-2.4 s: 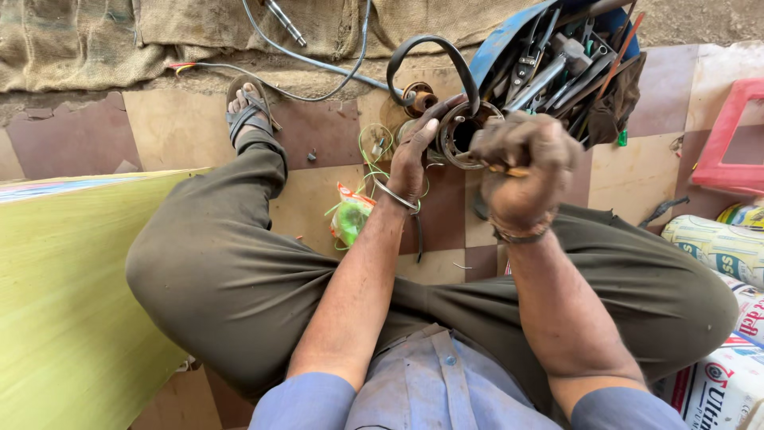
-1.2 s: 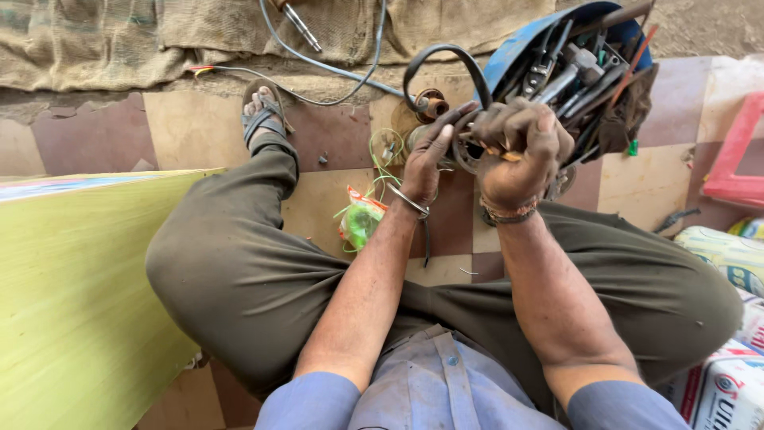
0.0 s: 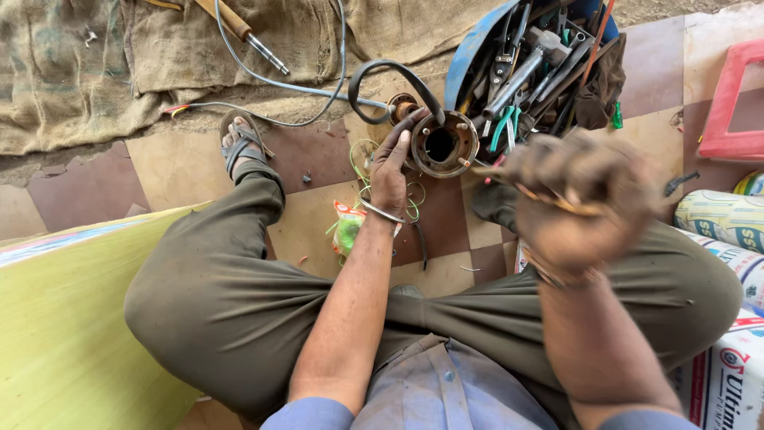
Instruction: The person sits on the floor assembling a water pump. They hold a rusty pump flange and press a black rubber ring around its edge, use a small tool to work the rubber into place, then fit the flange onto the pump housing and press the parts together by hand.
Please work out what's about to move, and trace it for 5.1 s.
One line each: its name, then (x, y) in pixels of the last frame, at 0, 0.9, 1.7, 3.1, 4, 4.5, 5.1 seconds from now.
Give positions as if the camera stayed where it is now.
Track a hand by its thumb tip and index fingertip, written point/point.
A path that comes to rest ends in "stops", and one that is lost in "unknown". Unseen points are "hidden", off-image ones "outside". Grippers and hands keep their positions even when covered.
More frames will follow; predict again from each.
orange-handled pliers: (552, 196) (609, 158) (499, 145) (483, 150) (488, 133) (478, 138) (476, 136)
cylindrical metal pump housing: (438, 143) (447, 114) (438, 152) (422, 148) (443, 148) stops
flat grey-black power cable: (384, 64) (384, 64) (420, 75) (390, 66) stops
left hand: (405, 135)/(420, 115) (421, 154)/(401, 111) (453, 123)/(449, 112) (446, 121)/(452, 112) (436, 140)/(434, 104) (417, 138)/(430, 110) (432, 146)/(433, 110)
right hand: (643, 168)/(573, 199) (671, 146)/(615, 173) (536, 110)/(514, 143) (508, 127)/(490, 155) (533, 91)/(506, 121) (511, 101)/(493, 134) (504, 94)/(480, 128)

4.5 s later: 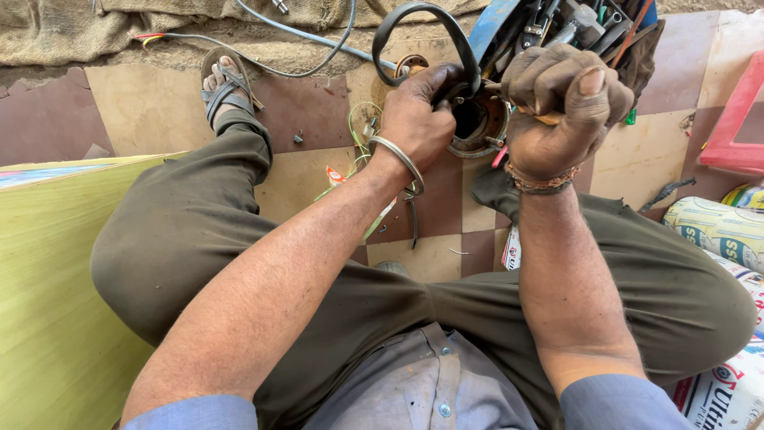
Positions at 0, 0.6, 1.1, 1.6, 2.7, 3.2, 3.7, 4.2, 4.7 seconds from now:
orange-handled pliers: (537, 113) (521, 97) (520, 90) (579, 118) (637, 111) (704, 79) (619, 111) (503, 63) (501, 168)
cylindrical metal pump housing: (468, 123) (462, 119) (466, 117) (470, 123) (470, 123) (470, 123) (470, 123) (470, 123) (483, 109)
flat grey-black power cable: (420, 7) (422, 8) (420, 9) (440, 26) outside (608, 17) outside (425, 103) (425, 103)
left hand: (442, 102)/(463, 71) (458, 114)/(467, 71) (450, 115)/(465, 64) (427, 91)/(436, 80) outside/(528, 20) outside/(566, 38) outside/(528, 10) (479, 93)/(476, 82) (471, 100)/(465, 106)
right hand: (598, 73)/(553, 110) (591, 62)/(540, 101) (622, 55)/(561, 88) (736, 106)/(640, 126) (662, 38)/(634, 84) outside (688, 49)/(693, 60) (577, 2)/outside (512, 138)/(533, 142)

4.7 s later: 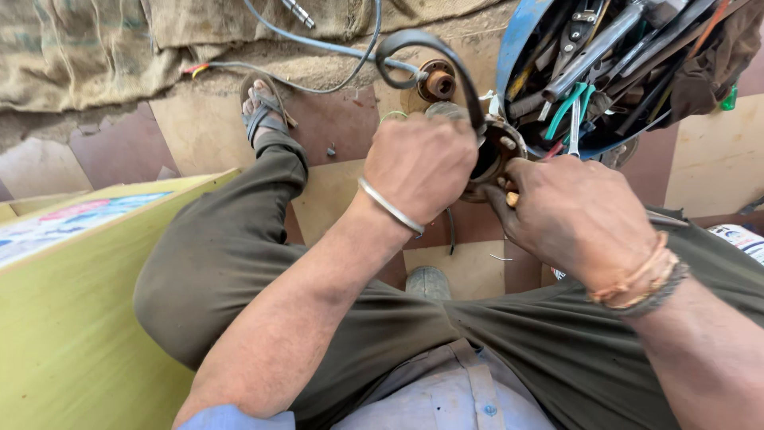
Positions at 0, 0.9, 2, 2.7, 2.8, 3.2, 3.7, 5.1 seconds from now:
orange-handled pliers: (511, 195) (532, 180) (573, 115) (578, 105) stops
cylindrical metal pump housing: (475, 146) (469, 166) (461, 179) (474, 187) (467, 185) (460, 187) (459, 177) (453, 169)
flat grey-black power cable: (415, 37) (415, 37) (415, 37) (415, 37) (415, 37) (415, 37) (415, 37) (350, 162)
rusty pump flange: (437, 81) (437, 81) (437, 81) (437, 81) (437, 81) (437, 81) (437, 81) (374, 156)
left hand: (452, 148)/(446, 152) (452, 208)/(438, 212) (454, 241)/(449, 221) (473, 266)/(460, 244) (472, 265)/(458, 241) (468, 258)/(461, 227) (482, 244)/(477, 212) (371, 172)/(374, 167)
right hand: (492, 193)/(520, 194) (512, 185)/(540, 181) (591, 162)/(543, 149) (627, 154)/(598, 123) (636, 141)/(602, 122) (505, 232)/(536, 220) (496, 209)/(520, 216) (572, 228)/(575, 205)

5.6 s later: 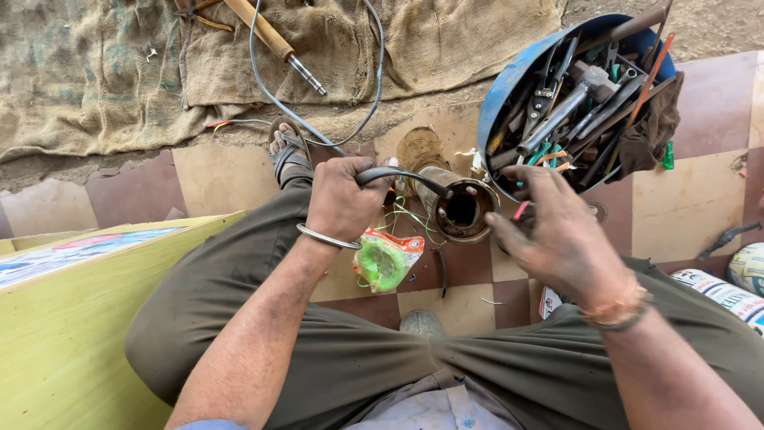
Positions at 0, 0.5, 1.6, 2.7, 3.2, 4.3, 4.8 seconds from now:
cylindrical metal pump housing: (454, 201) (449, 200) (455, 211) (438, 201) stops
flat grey-black power cable: (370, 174) (387, 181) (337, 199) (192, 215) (198, 198) (258, 182) (320, 146)
rusty pump flange: (387, 195) hidden (347, 194) hidden (367, 181) hidden (374, 181)
left hand: (395, 166)/(378, 186) (403, 186)/(387, 168) (388, 164)/(379, 130) (247, 146)/(229, 124) (253, 139)/(244, 120) (304, 177)/(277, 145) (332, 164)/(315, 132)
right hand: (491, 219)/(509, 171) (474, 204)/(480, 189) (451, 182)/(461, 188) (328, 225)/(334, 223) (336, 233)/(335, 234) (333, 160)/(324, 160) (359, 150)/(355, 164)

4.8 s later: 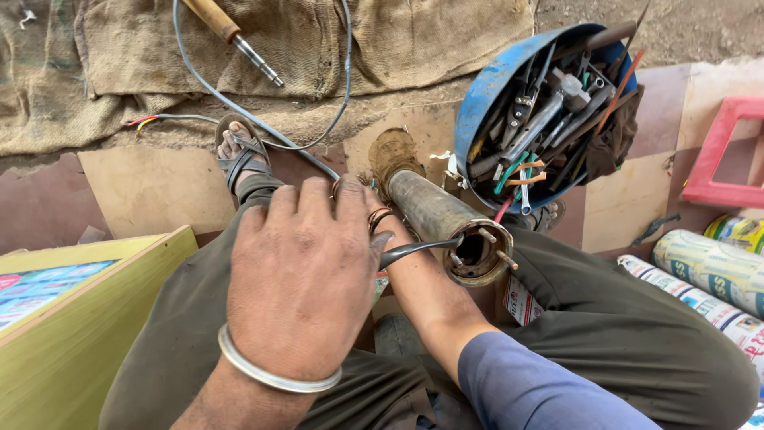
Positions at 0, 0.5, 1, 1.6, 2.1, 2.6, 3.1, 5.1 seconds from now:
flat grey-black power cable: (392, 254) (374, 319) (402, 307) (403, 279) (353, 316) (337, 294) (348, 338) hidden
rusty pump flange: (346, 188) (346, 220) (330, 247) (310, 258) (293, 261) (276, 273) (302, 268) hidden
left hand: (369, 239)/(345, 199) (345, 207)/(301, 179) (302, 175)/(290, 197) (294, 226)/(301, 232) (273, 235)/(283, 243) (253, 257)/(260, 261) (255, 242)/(274, 242) unknown
right hand: (341, 165)/(336, 181) (336, 187)/(332, 212) (325, 232)/(323, 265) (325, 396)/(341, 373) (329, 426)/(358, 405) outside/(345, 396) outside/(344, 412) outside

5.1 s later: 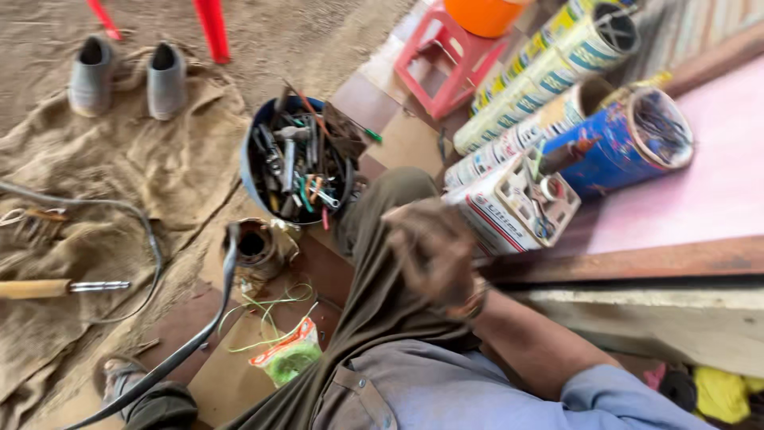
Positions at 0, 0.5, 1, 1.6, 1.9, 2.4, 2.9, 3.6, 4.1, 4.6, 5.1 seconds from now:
flat grey-black power cable: hidden hidden (91, 368) outside (13, 426) (38, 407) (31, 415) (37, 406) (38, 412) (55, 403) (59, 399)
small oil bottle with nozzle: (561, 156) (581, 157) (393, 240) outside outside outside outside outside outside outside outside
right hand: (401, 234)/(402, 219) (563, 154)/(601, 153) unknown

